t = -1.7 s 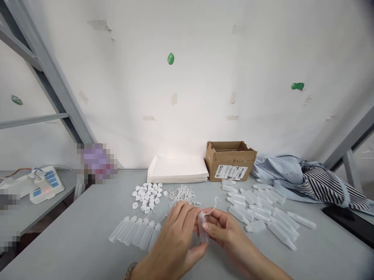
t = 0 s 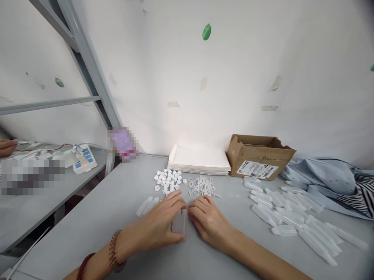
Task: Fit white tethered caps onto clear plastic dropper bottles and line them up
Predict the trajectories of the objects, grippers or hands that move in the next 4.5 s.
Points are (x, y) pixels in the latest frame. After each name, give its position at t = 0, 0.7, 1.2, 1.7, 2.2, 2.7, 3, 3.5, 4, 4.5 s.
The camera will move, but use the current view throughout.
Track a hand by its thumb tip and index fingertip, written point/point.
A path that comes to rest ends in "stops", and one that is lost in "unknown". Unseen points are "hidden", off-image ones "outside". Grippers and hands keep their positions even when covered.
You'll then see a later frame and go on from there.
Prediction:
clear plastic dropper bottle: (261, 197) (261, 197) (261, 197) (261, 197) (261, 197) (262, 207) (262, 209) (260, 208) (255, 212) (248, 212)
white tethered cap: hidden hidden hidden hidden hidden hidden hidden hidden (197, 187) (194, 176)
left hand: (181, 237)/(188, 216) (180, 235)/(188, 213) (181, 243)/(192, 211) (188, 201)/(188, 188) (193, 191)/(192, 197) (192, 189)/(192, 191) (194, 196)/(198, 195) (195, 192)/(197, 200) (197, 186)/(199, 192) (194, 172)/(195, 177)
right hand: (193, 212)/(188, 218) (196, 213)/(188, 216) (196, 215)/(188, 215) (221, 193)/(214, 193) (261, 198)/(258, 199) (258, 206)/(251, 203) (259, 210)/(253, 205) (262, 211)/(253, 208) (255, 212)/(245, 207) (250, 213)/(239, 204)

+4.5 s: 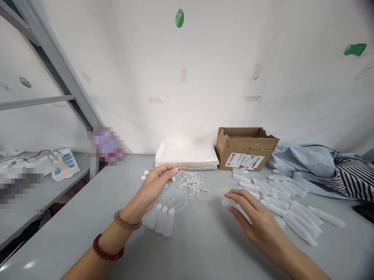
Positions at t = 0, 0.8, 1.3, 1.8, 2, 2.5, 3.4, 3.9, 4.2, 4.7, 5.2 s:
clear plastic dropper bottle: (233, 204) (218, 210) (216, 211) (215, 212) (215, 209) (215, 211) (214, 210) (214, 217) (217, 217) (216, 220) (217, 232)
white tethered cap: (178, 173) (201, 212) (201, 214) (199, 218) (197, 220) (193, 216) (194, 205) (198, 213) (200, 214) (205, 210) (218, 209)
left hand: (177, 169)/(180, 174) (203, 199)/(203, 208) (207, 200)/(205, 206) (209, 204)/(207, 207) (206, 201)/(207, 209) (206, 201)/(207, 211) (206, 205)/(203, 205) (208, 212)/(212, 214) (211, 215)/(215, 214) (210, 215)/(215, 211) (215, 219)/(218, 220)
right hand: (234, 205)/(224, 197) (225, 214)/(228, 213) (220, 217)/(228, 219) (218, 219)/(227, 224) (220, 218)/(228, 223) (220, 219)/(227, 225) (217, 219)/(225, 226) (221, 225)/(222, 232) (226, 223)/(225, 231) (222, 216)/(225, 224) (217, 223)/(215, 222)

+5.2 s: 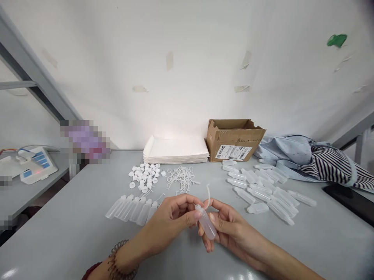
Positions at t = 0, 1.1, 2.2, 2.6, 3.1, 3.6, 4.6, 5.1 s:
clear plastic dropper bottle: (206, 223) (208, 226) (208, 223) (208, 221) (209, 224) (204, 220) (202, 215) (202, 220)
white tethered cap: (207, 201) (215, 210) (207, 203) (208, 200) (213, 200) (210, 200) (212, 199) (210, 204)
left hand: (204, 211)/(207, 211) (205, 218)/(207, 216) (207, 240)/(211, 208) (195, 219)/(214, 203) (202, 226)/(211, 206) (204, 233)/(200, 201) (195, 216)/(203, 198) (202, 225)/(205, 207)
right hand: (206, 215)/(204, 214) (210, 218)/(207, 213) (209, 216)/(206, 213) (210, 215)/(206, 212) (209, 218)/(203, 214) (207, 213)/(207, 212) (204, 208)/(200, 202) (201, 211)/(195, 206)

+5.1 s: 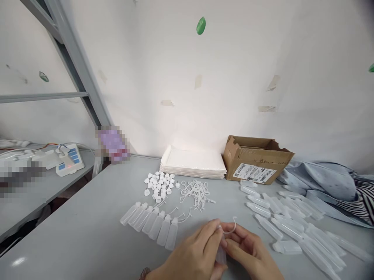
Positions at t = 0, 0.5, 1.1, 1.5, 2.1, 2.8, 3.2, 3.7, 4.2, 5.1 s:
clear plastic dropper bottle: (221, 248) (219, 249) (205, 248) (182, 240) (181, 238) stops
white tethered cap: (231, 230) (229, 233) (219, 233) (193, 231) (194, 228) (193, 226) (195, 223) (195, 223) (195, 222) (195, 227)
left hand: (219, 254)/(224, 232) (219, 257)/(224, 239) (208, 264)/(213, 245) (184, 255)/(188, 236) (177, 250)/(188, 221) (176, 249)/(189, 225) (177, 246)/(188, 222) (178, 249)/(188, 222) (179, 248)/(188, 225) (181, 190)/(184, 195)
right hand: (221, 238)/(213, 229) (218, 242)/(212, 234) (211, 237)/(211, 241) (196, 227)/(200, 232) (200, 226)/(200, 224) (205, 226)/(201, 226) (196, 253)/(185, 231) (196, 251)/(185, 230) (196, 251)/(184, 230) (233, 220)/(223, 211)

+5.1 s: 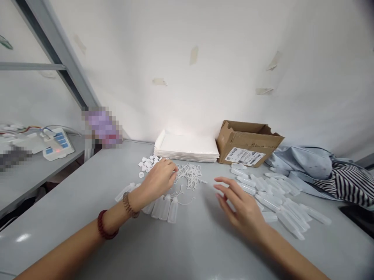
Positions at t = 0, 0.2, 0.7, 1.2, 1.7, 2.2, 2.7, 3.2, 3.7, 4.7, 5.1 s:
clear plastic dropper bottle: (246, 188) (246, 188) (246, 188) (244, 186) (243, 188) (222, 207) (217, 212) stops
white tethered cap: hidden hidden (177, 166) (172, 161) (177, 163) (208, 188) (207, 205) (216, 198) (220, 196) (219, 205) (212, 204)
left hand: (174, 172)/(177, 177) (175, 173)/(177, 179) (170, 176)/(175, 179) (170, 172)/(172, 176) (175, 172)/(176, 176) (205, 207)/(208, 198) (207, 210)/(211, 206) (209, 212)/(214, 207) (210, 215)/(215, 212) (210, 217)/(210, 213) (205, 204)/(203, 205)
right hand: (222, 197)/(213, 190) (247, 181)/(238, 179) (245, 184)/(239, 184) (243, 185)/(238, 185) (240, 187)/(234, 185) (219, 211)/(215, 198) (219, 219)/(212, 204) (222, 215)/(215, 204) (223, 218)/(211, 209) (222, 219)/(214, 222) (225, 215)/(216, 222)

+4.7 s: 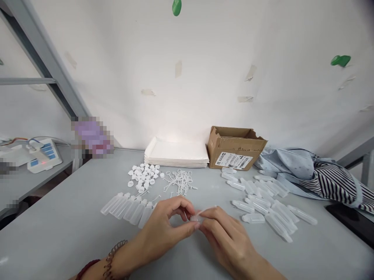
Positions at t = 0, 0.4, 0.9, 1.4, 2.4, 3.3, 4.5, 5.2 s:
clear plastic dropper bottle: (200, 222) (201, 219) (205, 225) (205, 220) (202, 218) (202, 223) (196, 224) (178, 217)
white tethered cap: (205, 210) (198, 209) (192, 200) (192, 202) (192, 201) (207, 202) (202, 205) (190, 196)
left hand: (196, 223)/(196, 219) (191, 210)/(190, 211) (196, 212)/(193, 217) (194, 209)/(194, 217) (196, 219)/(198, 213) (212, 255)/(204, 207) (191, 223)/(197, 207) (176, 227)/(184, 202)
right hand: (207, 225)/(199, 228) (210, 220)/(202, 228) (203, 227)/(201, 224) (209, 222)/(197, 219) (205, 215)/(201, 216) (194, 230)/(195, 226) (199, 220)/(190, 219) (179, 203)/(183, 205)

